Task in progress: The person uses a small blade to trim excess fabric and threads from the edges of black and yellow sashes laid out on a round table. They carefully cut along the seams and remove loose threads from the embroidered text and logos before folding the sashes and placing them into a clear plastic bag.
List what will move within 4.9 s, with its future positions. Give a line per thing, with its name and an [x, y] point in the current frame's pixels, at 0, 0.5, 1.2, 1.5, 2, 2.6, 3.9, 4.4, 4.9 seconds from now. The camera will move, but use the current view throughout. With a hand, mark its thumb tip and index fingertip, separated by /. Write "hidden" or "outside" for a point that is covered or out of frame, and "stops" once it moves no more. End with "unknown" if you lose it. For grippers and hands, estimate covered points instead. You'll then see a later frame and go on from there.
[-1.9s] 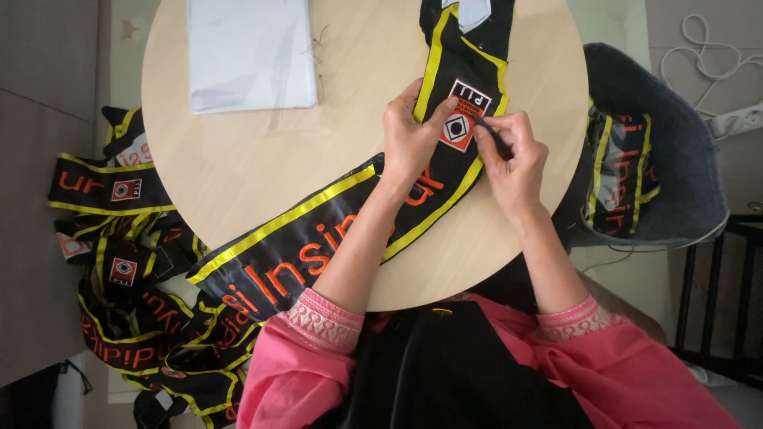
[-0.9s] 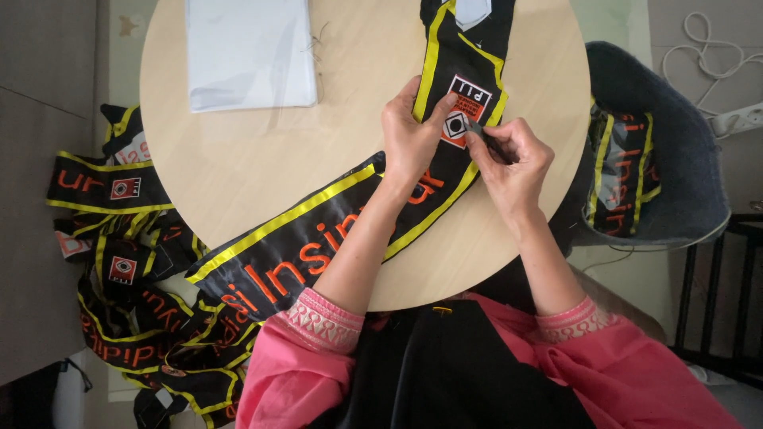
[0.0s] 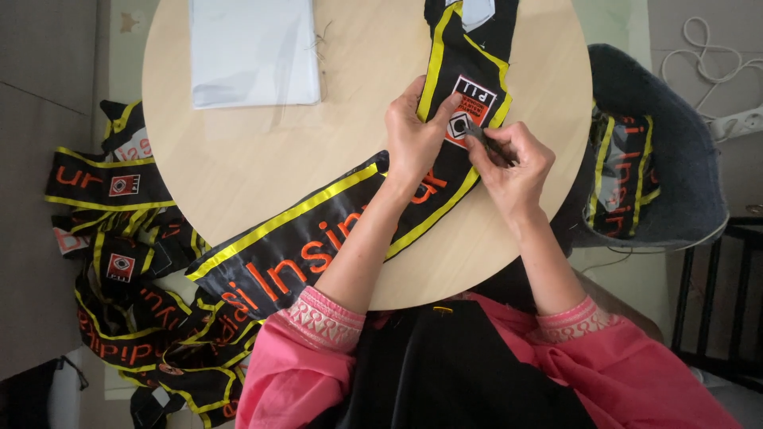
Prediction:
black and yellow sash with orange lettering: [426, 197] [425, 196] [425, 197] [425, 197] [425, 198] [424, 198] [431, 199] [394, 172] [394, 166]
small black thread snips: [490, 142] [489, 141] [489, 141] [489, 140] [489, 140] [484, 145] [575, 62] [579, 60] [570, 77]
left hand: [459, 93]/[454, 78] [458, 93]/[453, 79] [458, 93]/[451, 79] [457, 93]/[451, 79] [456, 94]/[450, 77] [453, 106]/[426, 81] [447, 125]/[432, 72] [529, 80]/[545, 61] [544, 62]/[549, 55]
right hand: [467, 138]/[486, 142] [467, 137]/[488, 141] [467, 135]/[487, 139] [466, 136]/[487, 139] [468, 135]/[485, 141] [469, 137]/[486, 133] [574, 49]/[573, 66] [580, 50]/[580, 71] [569, 76]/[569, 80]

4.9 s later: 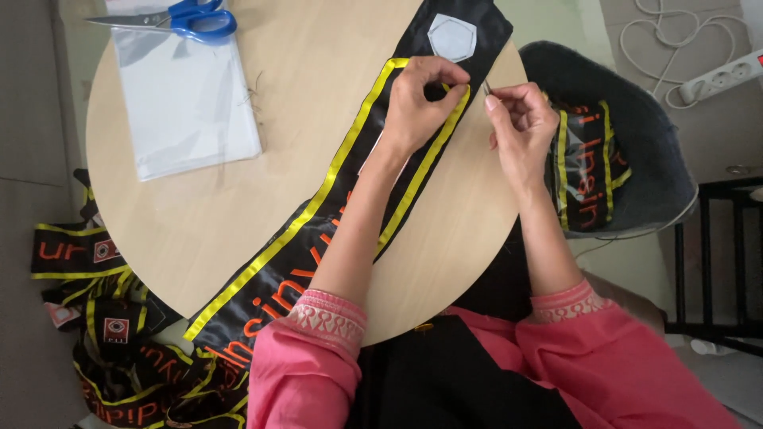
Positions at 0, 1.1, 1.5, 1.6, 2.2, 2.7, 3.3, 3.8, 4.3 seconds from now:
black and yellow sash with orange lettering: [340, 209] [336, 210] [335, 211] [335, 212] [337, 211] [343, 226] [295, 232] [300, 222] [305, 217]
small black thread snips: [491, 98] [483, 103] [482, 105] [482, 105] [499, 89] [430, 165] [458, 86] [438, 107] [384, 142]
left hand: [464, 86]/[466, 79] [470, 93]/[467, 46] [467, 95]/[468, 47] [467, 94]/[468, 48] [470, 94]/[466, 47] [309, 209]/[290, 178] [384, 222]/[361, 180] [215, 296]/[171, 289] [233, 278]/[196, 262]
right hand: [489, 97]/[492, 100] [477, 103]/[483, 110] [476, 103]/[483, 113] [477, 102]/[484, 114] [502, 90]/[505, 103] [413, 172]/[422, 155] [442, 94]/[446, 86] [427, 106]/[427, 102] [362, 151]/[373, 147]

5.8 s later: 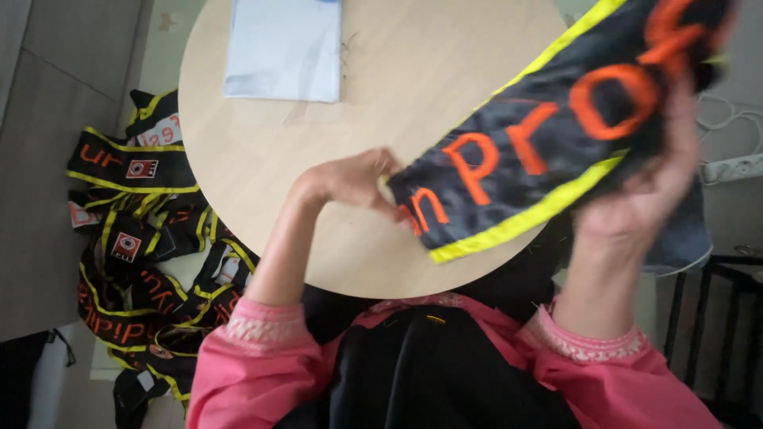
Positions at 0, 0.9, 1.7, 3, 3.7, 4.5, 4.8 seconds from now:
black and yellow sash with orange lettering: [536, 143] [408, 180] [389, 184] [375, 186] [385, 186] [360, 177] [371, 179]
small black thread snips: hidden [535, 109] [459, 142] [467, 88] [441, 149] [502, 117] [543, 103]
left hand: [405, 227]/[417, 210] [408, 136]/[421, 119] [427, 122]/[424, 127] [401, 142]/[401, 143] [408, 144]/[402, 144] [458, 181]/[463, 183] [475, 259]/[457, 261]
right hand: [666, 73]/[653, 59] [511, 109]/[501, 97] [443, 148]/[450, 135] [452, 87]/[457, 80] [422, 159]/[425, 143] [501, 100]/[491, 101] [559, 88]/[542, 78]

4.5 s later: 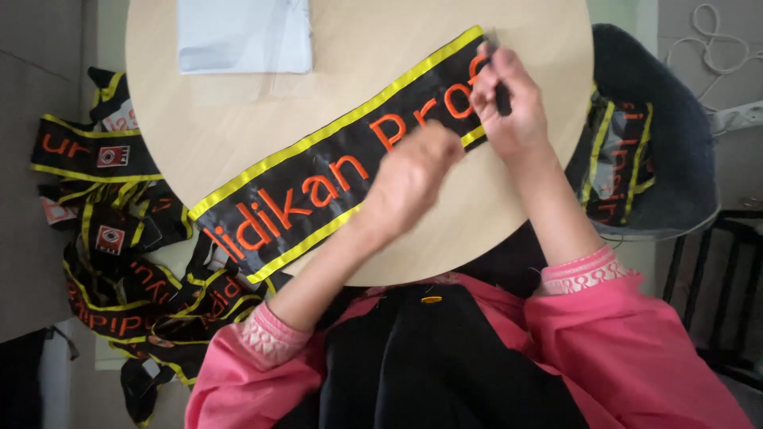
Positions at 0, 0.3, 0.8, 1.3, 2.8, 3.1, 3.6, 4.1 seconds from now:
black and yellow sash with orange lettering: [340, 161] [354, 162] [372, 156] [378, 137] [426, 116] [426, 113] [412, 106] [410, 101]
small black thread snips: [498, 81] [545, 61] [554, 58] [495, 27] [522, 33] [508, 65] [461, 119] [459, 116]
left hand: [450, 160]/[456, 162] [472, 244]/[452, 247] [422, 184]/[434, 159] [483, 140]/[489, 118] [421, 118]/[410, 125] [411, 111]/[408, 119] [418, 120]/[415, 125] [422, 125]/[416, 125]
right hand: [496, 61]/[485, 63] [564, 43]/[544, 31] [550, 61]/[554, 68] [486, 34]/[488, 35] [505, 34]/[514, 24] [481, 73]/[489, 55] [447, 133]/[451, 113] [441, 128]/[445, 109]

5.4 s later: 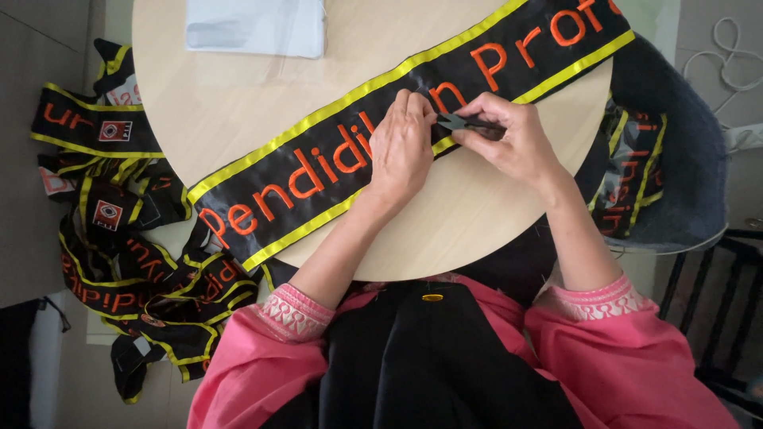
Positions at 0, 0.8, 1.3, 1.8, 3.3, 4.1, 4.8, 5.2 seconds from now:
black and yellow sash with orange lettering: [420, 91] [423, 84] [406, 100] [406, 100] [384, 114] [380, 113] stops
small black thread snips: [467, 124] [461, 121] [478, 95] [479, 92] [442, 98] stops
left hand: [429, 114]/[424, 119] [427, 111]/[424, 120] [437, 145]/[425, 147] [419, 96]/[416, 98] [387, 152]/[409, 122] [384, 156]/[409, 126] stops
right hand: [451, 133]/[453, 118] [442, 130]/[444, 118] [461, 98]/[468, 90] [462, 92]/[468, 85] [431, 115]/[424, 97] stops

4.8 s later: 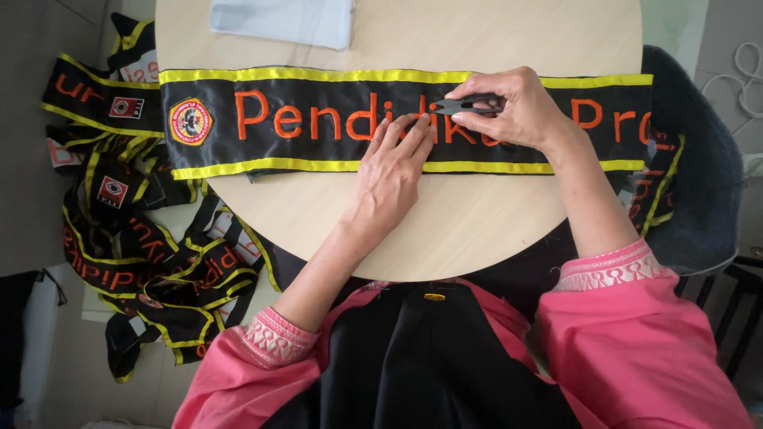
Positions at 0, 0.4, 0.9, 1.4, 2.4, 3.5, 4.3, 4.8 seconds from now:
black and yellow sash with orange lettering: [402, 112] [403, 109] [402, 110] [410, 124] [413, 124] [413, 127] [414, 140] [412, 183]
small black thread snips: [467, 105] [468, 106] [470, 107] [474, 111] [467, 114] [465, 122] [471, 127] [528, 165]
left hand: [402, 158]/[433, 128] [402, 158]/[433, 127] [410, 160]/[433, 131] [419, 111]/[427, 109] [426, 98]/[423, 109] [422, 101]/[425, 113] [419, 98]/[420, 108] [401, 231]/[395, 201]
right hand: [455, 120]/[449, 103] [454, 120]/[448, 104] [450, 118]/[446, 104] [456, 130]/[458, 116] [448, 125]/[457, 116] [450, 134]/[460, 126] [451, 129]/[457, 128] [512, 171]/[518, 153]

